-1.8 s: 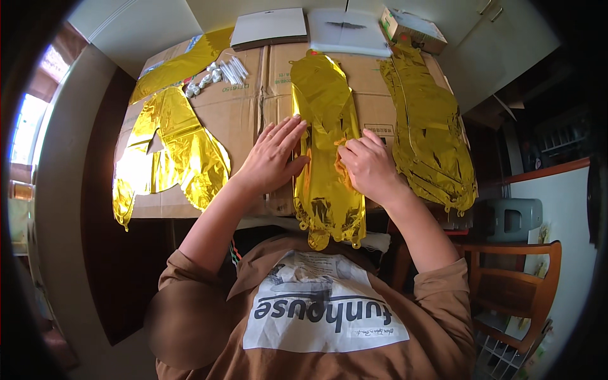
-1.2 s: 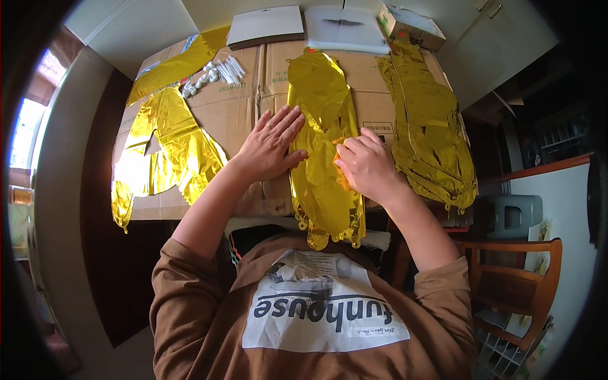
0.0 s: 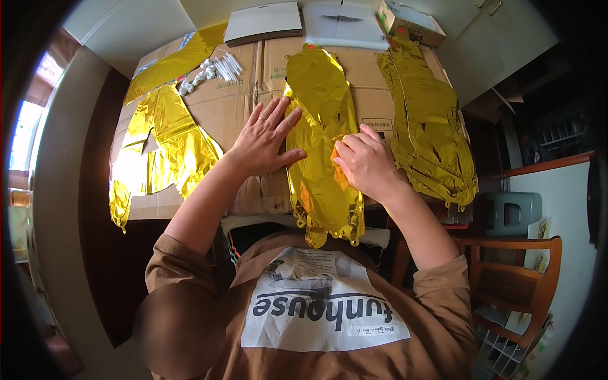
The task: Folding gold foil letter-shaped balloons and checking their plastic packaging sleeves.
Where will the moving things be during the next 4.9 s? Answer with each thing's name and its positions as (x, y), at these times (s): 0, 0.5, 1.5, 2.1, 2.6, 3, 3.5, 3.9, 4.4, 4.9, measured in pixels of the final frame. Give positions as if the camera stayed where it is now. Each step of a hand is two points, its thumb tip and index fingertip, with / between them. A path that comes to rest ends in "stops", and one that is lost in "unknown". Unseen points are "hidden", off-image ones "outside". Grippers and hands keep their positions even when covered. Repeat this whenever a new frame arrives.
left hand: (302, 153)/(297, 108) (302, 155)/(295, 107) (304, 155)/(296, 107) (296, 149)/(288, 102) (292, 111)/(277, 70) (284, 74)/(261, 43) (311, 152)/(305, 115) (312, 153)/(304, 114) (314, 152)/(307, 113) (340, 173)/(317, 128)
right hand: (337, 160)/(343, 153) (335, 161)/(342, 153) (299, 198)/(297, 182) (303, 204)/(296, 183) (302, 206)/(297, 185) (302, 209)/(295, 185) (300, 206)/(294, 187) (333, 179)/(336, 144) (336, 186)/(344, 145) (341, 179)/(347, 141)

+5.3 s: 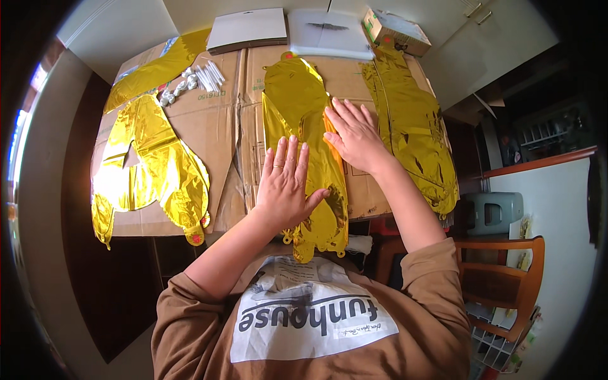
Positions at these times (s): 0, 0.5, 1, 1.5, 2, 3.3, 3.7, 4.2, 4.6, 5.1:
right hand: (327, 134)/(329, 108) (327, 133)/(329, 105) (329, 128)/(331, 103) (330, 122)/(331, 99) (334, 120)/(332, 96) (322, 202)/(332, 161) (334, 206)/(341, 161) (315, 118)/(327, 88) (322, 183)/(329, 143) (325, 196)/(332, 156)

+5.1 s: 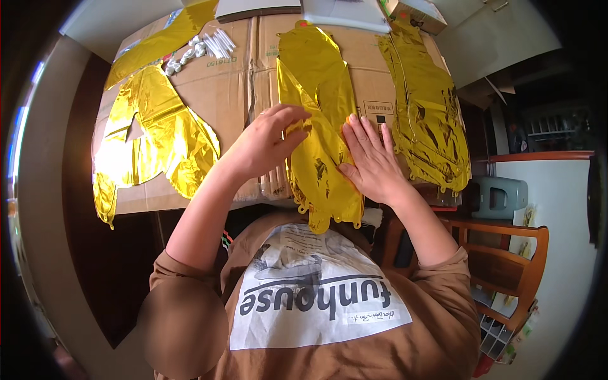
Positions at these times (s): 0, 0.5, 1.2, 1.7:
folded gold foil letter balloon: (319, 125) (319, 122) (317, 112) (317, 109)
left hand: (307, 139)/(308, 117) (293, 167)/(301, 146) (303, 169)/(309, 147) (298, 166)/(305, 146)
right hand: (341, 166)/(348, 125) (354, 146)/(359, 107) (271, 12)/(272, 9) (268, 2)/(269, 6)

